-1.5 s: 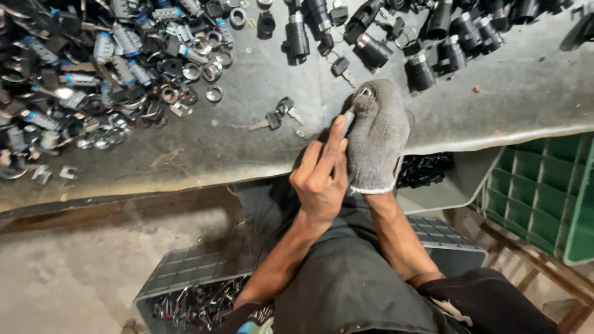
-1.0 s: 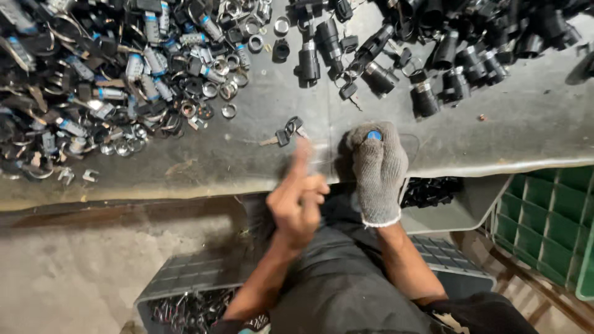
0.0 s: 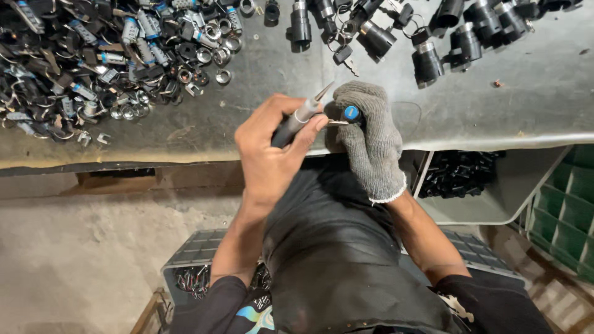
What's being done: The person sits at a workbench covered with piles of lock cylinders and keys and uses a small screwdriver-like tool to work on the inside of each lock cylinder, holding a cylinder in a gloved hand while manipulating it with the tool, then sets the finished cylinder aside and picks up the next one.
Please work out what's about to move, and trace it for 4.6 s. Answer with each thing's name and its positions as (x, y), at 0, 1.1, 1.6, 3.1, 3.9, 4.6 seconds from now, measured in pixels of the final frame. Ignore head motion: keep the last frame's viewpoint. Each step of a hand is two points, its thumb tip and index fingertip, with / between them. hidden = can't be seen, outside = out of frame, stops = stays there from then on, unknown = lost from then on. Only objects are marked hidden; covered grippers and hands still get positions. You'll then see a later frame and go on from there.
gray pen-shaped screwdriver: (299, 119) (292, 131) (247, 132) (296, 194) (305, 182) (323, 178)
black lock cylinder housing: (353, 115) (350, 130) (351, 175) (344, 193) (350, 191) hidden
left hand: (318, 116)/(305, 111) (319, 129)/(308, 124) (248, 143)/(247, 115) (336, 201)/(321, 176) (343, 189)/(318, 174) (342, 195)/(319, 183)
right hand: (346, 122)/(345, 99) (333, 147)/(347, 110) (323, 186)/(325, 151) (335, 202)/(330, 175) (338, 199)/(333, 176) (342, 215)/(338, 201)

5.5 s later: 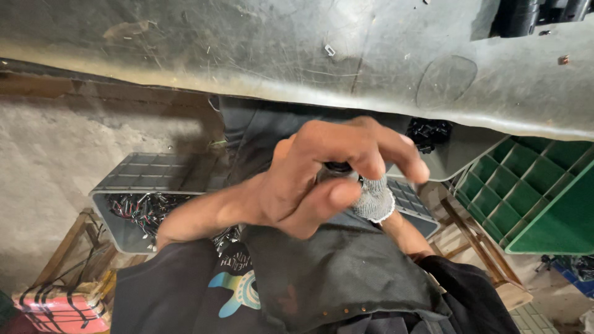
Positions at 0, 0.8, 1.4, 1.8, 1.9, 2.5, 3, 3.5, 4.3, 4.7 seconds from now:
gray pen-shaped screwdriver: (338, 168) (303, 175) (306, 191) (303, 187) (303, 190) (291, 213) (250, 227) (341, 181) (359, 45) (384, 80)
black lock cylinder housing: hidden hidden hidden hidden hidden hidden (318, 172) (357, 140) (376, 61) (415, 65)
left hand: (361, 189)/(369, 152) (334, 203)/(334, 160) (339, 214)/(338, 181) (337, 212)/(331, 193) (334, 214)/(326, 198) (328, 232)/(346, 198) (280, 236)/(281, 226) (379, 175)/(364, 167) (395, 41)/(379, 27) (424, 74)/(431, 49)
right hand: (329, 172)/(326, 156) (329, 178)/(324, 162) (328, 180)/(323, 165) (325, 180)/(321, 167) (324, 180)/(320, 167) (323, 182)/(320, 168) (318, 182)/(312, 162) (359, 152)/(350, 117) (360, 79)/(379, 17) (407, 82)/(433, 27)

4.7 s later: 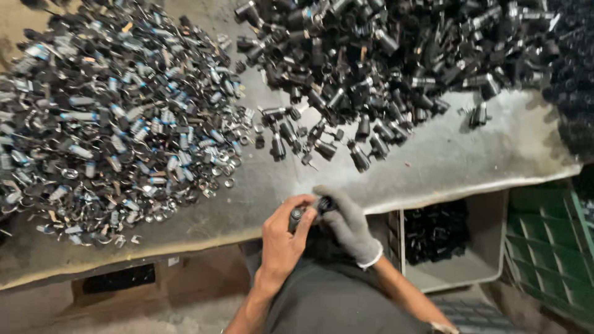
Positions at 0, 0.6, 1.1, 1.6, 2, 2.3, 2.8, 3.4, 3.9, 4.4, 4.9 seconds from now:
gray pen-shaped screwdriver: (296, 217) (337, 233) (345, 243) (342, 258) (338, 256) (324, 252) (295, 233) (103, 231) (266, 245) (259, 254) (292, 220)
black lock cylinder housing: (325, 204) (371, 209) (388, 216) (431, 235) hidden hidden hidden hidden hidden hidden hidden
pair of black-headed keys on a ring: hidden (349, 229) (360, 238) hidden hidden hidden hidden hidden hidden hidden hidden
silver lock core with blue cap: hidden (359, 222) (370, 236) (368, 254) (366, 252) (350, 247) (316, 223) hidden hidden hidden hidden
black lock cylinder with blue face: (278, 147) (278, 147) (278, 147) (278, 147) (278, 147) (278, 147) (278, 147) hidden hidden (309, 172) (328, 201)
slim black lock cylinder with keys: hidden (316, 135) (316, 135) (316, 135) (316, 135) (316, 135) (316, 135) (297, 140) (277, 144) (279, 162) (279, 162)
black lock cylinder with keys: hidden (288, 138) (288, 138) (288, 138) (288, 138) (288, 138) (288, 138) hidden hidden (310, 158) (310, 162)
left hand: (312, 209)/(309, 199) (354, 234)/(346, 223) (367, 246)/(355, 237) (366, 262)/(355, 252) (363, 261)/(352, 252) (350, 256)/(339, 248) (314, 233)/(304, 227) (127, 203)/(132, 199) (278, 232)/(275, 230) (276, 234)/(273, 232) (311, 216)/(301, 196)
right hand: (328, 213)/(321, 188) (385, 209)/(370, 192) (402, 221)/(385, 203) (450, 237)/(429, 220) (486, 209)/(458, 212) (496, 211)/(471, 209) (381, 217)/(369, 209) (228, 130)/(227, 106) (292, 172)/(292, 157) (306, 187)/(306, 168) (337, 210)/(326, 185)

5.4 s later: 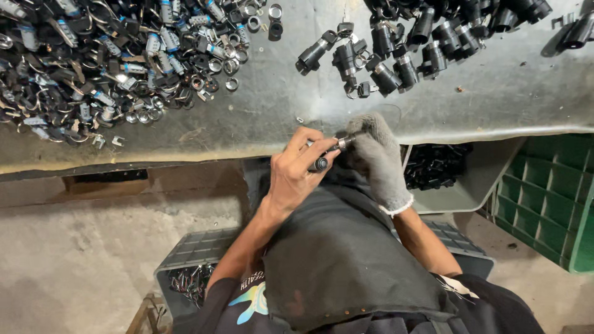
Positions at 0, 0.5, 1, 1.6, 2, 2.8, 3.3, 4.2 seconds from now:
gray pen-shaped screwdriver: (320, 164) (311, 161) (281, 148) (277, 227) (309, 234) (316, 200) (313, 199) (327, 197)
black lock cylinder with blue face: (349, 142) (355, 142) (378, 178) (349, 200) (357, 195) (358, 177) (357, 167) (358, 175)
pair of black-headed keys on a ring: (332, 148) (333, 156) (289, 105) stops
left hand: (335, 152)/(332, 142) (333, 152)/(325, 150) (300, 142)/(291, 126) (235, 221)/(282, 202) (298, 239)/(309, 215) (298, 205)/(315, 192) (299, 203)/(318, 189) (324, 208)/(327, 182)
right hand: (361, 137)/(354, 128) (373, 126)/(365, 126) (399, 167)/(381, 168) (361, 202)/(339, 198) (360, 206)/(347, 191) (342, 179)/(346, 170) (340, 164)/(335, 166) (337, 169)/(333, 168)

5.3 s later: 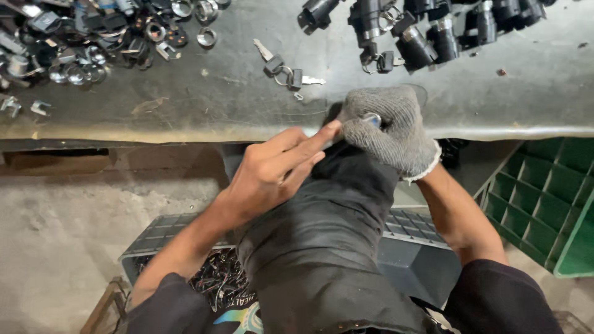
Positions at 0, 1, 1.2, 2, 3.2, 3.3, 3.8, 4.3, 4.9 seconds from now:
gray pen-shaped screwdriver: (325, 142) (318, 116) (322, 114) (320, 98) (317, 95) (318, 95) (311, 110) (320, 115) (305, 81)
black lock cylinder with blue face: (372, 121) (367, 101) hidden hidden hidden hidden (342, 83) (342, 91) (331, 40)
left hand: (317, 154)/(333, 120) (314, 129)/(321, 99) (316, 129)/(324, 97) (314, 109)/(318, 81) (313, 105)/(314, 81) (313, 104)/(314, 81) (307, 122)/(306, 94) (311, 133)/(320, 91) (305, 90)/(303, 55)
right hand: (340, 129)/(345, 124) (344, 122)/(351, 127) (355, 92)/(353, 118) (369, 54)/(355, 83) (378, 31)/(353, 66) (378, 30)/(356, 62) (335, 93)/(338, 77) (337, 95)/(333, 77) (329, 45)/(327, 42)

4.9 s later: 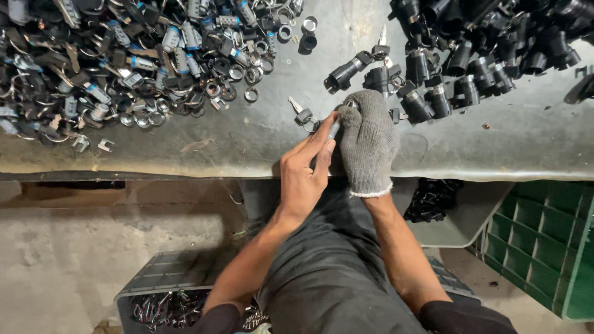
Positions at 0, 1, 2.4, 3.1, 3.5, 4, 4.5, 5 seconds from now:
gray pen-shaped screwdriver: (330, 135) (326, 134) (318, 123) (294, 132) (313, 142) (330, 196) (329, 203) (321, 196)
black lock cylinder with blue face: (351, 105) (342, 109) hidden (386, 141) (380, 165) (361, 176) (349, 191) (344, 198)
pair of black-headed keys on a ring: (307, 119) (307, 119) (307, 119) (307, 119) (325, 142) (350, 186) hidden hidden
left hand: (330, 142)/(330, 116) (323, 146)/(325, 115) (317, 134)/(309, 106) (304, 145)/(294, 125) (321, 145)/(315, 131) (340, 194)/(343, 186) (322, 205)/(332, 194) (336, 206)/(325, 187)
right hand: (350, 108)/(348, 106) (344, 114)/(340, 100) (324, 111)/(327, 95) (380, 147)/(378, 129) (367, 169)/(374, 143) (358, 179)/(360, 159) (348, 196)/(350, 178) (338, 206)/(341, 185)

